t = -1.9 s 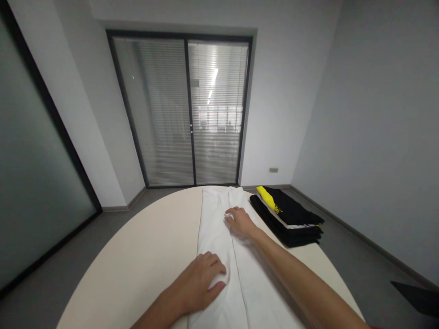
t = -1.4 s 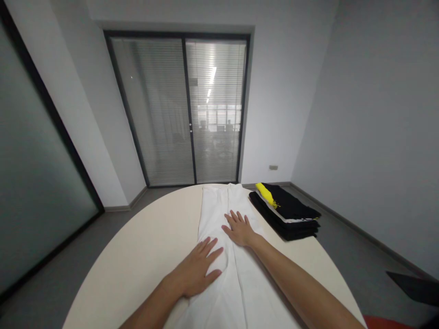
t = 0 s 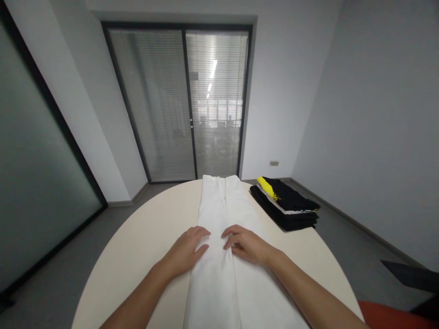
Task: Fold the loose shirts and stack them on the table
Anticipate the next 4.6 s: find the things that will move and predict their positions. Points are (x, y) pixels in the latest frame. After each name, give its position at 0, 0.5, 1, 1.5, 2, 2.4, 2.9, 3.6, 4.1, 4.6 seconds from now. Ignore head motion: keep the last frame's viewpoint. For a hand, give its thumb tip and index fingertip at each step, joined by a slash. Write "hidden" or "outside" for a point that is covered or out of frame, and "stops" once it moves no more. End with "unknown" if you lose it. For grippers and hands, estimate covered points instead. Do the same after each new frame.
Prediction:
left hand: (207, 248)/(211, 238) (202, 237)/(204, 234) (198, 231)/(198, 233) (236, 304)/(244, 276) outside/(276, 323) (302, 328)/outside outside outside outside (228, 262)/(231, 266)
right hand: (234, 249)/(224, 251) (243, 266)/(237, 257) (237, 275)/(226, 261) (252, 267)/(249, 260) (252, 255)/(260, 255) (249, 249)/(260, 254) (252, 239)/(253, 238) (257, 228)/(261, 230) (253, 228)/(253, 225) (246, 240)/(244, 223)

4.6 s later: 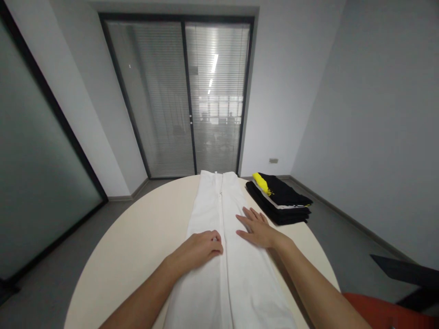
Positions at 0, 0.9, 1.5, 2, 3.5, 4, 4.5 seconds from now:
white shirt: (224, 242) (223, 242) (222, 241) (224, 240) (223, 234) (224, 231) (220, 229)
left hand: (218, 252)/(221, 256) (211, 246)/(214, 242) (216, 284)/(213, 266) (236, 321)/(241, 298) (226, 313)/(236, 260) (224, 284)/(229, 244) (208, 265)/(214, 239)
right hand: (238, 232)/(237, 217) (215, 244)/(220, 245) (222, 243)/(217, 230) (227, 252)/(219, 239) (220, 206)/(222, 198) (215, 207)/(220, 198) (218, 204)/(219, 202)

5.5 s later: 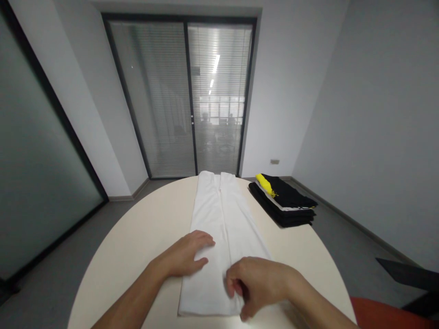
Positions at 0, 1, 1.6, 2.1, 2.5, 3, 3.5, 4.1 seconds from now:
white shirt: (226, 236) (225, 237) (225, 232) (225, 230) (225, 229) (223, 222) (225, 228) (223, 233)
left hand: (205, 262)/(215, 247) (211, 288)/(212, 275) (206, 312)/(221, 268) (202, 249)/(203, 254) (204, 245)/(203, 249) (201, 226)/(201, 227) (202, 250)/(200, 249) (196, 220)/(197, 219)
right hand: (248, 324)/(233, 302) (241, 314)/(232, 303) (238, 268)/(231, 264) (255, 276)/(241, 250) (276, 292)/(264, 266) (256, 240)/(249, 236) (255, 247)/(247, 246) (249, 220)/(241, 218)

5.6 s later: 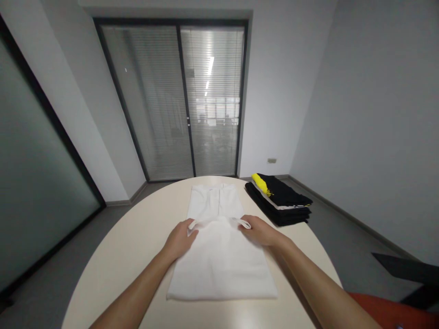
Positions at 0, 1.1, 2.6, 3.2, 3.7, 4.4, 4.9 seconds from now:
white shirt: (219, 244) (225, 262) (229, 271) (228, 268) (226, 260) stops
left hand: (197, 231)/(198, 225) (201, 229)/(206, 225) (200, 244)/(203, 238) (193, 235)/(197, 225) (191, 211)/(190, 204) (191, 218)/(189, 208) (190, 220)/(190, 209)
right hand: (240, 227)/(240, 231) (242, 221)/(238, 221) (228, 243)/(222, 230) (225, 231)/(221, 230) (221, 207)/(217, 208) (219, 205)/(217, 206) (242, 205)/(241, 204)

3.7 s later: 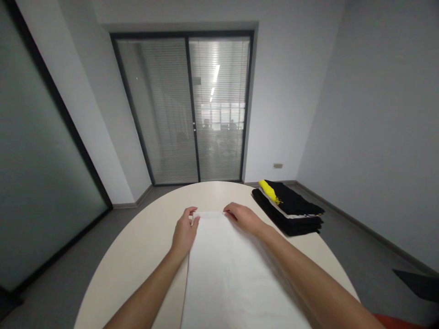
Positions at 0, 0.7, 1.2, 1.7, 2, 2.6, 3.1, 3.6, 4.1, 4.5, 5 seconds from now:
left hand: (198, 219)/(196, 211) (198, 225)/(195, 215) (196, 228)/(197, 216) (193, 230)/(199, 226) (209, 238)/(209, 227) (250, 300)/(257, 266) outside outside (219, 240)/(216, 225) (203, 228)/(200, 217) (196, 223)/(194, 212)
right hand: (228, 215)/(224, 216) (225, 213)/(224, 213) (249, 213)/(247, 212) (255, 217)/(255, 217) (249, 223)/(247, 214) (238, 224)/(238, 215) (241, 227)/(239, 216) (246, 229)/(241, 219) unknown

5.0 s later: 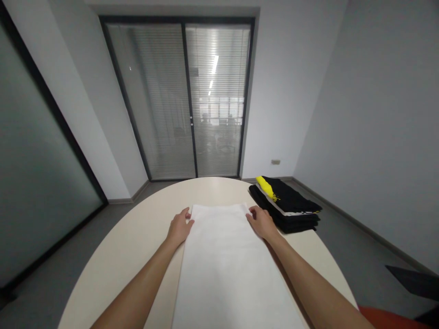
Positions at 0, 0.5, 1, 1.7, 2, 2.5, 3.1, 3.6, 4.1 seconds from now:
white shirt: (227, 264) (227, 262) (226, 258) (229, 243) (230, 249) stops
left hand: (191, 220)/(189, 208) (194, 214)/(195, 211) (198, 209)/(198, 206) (199, 219)/(196, 213) (195, 254)/(196, 245) (199, 272)/(199, 257) (197, 240)/(196, 246) (199, 252)/(200, 256) (206, 258)/(200, 264)
right hand: (248, 215)/(249, 212) (249, 209)/(251, 207) (253, 205)/(257, 208) (264, 215)/(260, 214) (270, 244)/(265, 238) (269, 256)/(257, 241) (263, 242)/(264, 243) (258, 259)/(251, 253) (238, 237)/(235, 230)

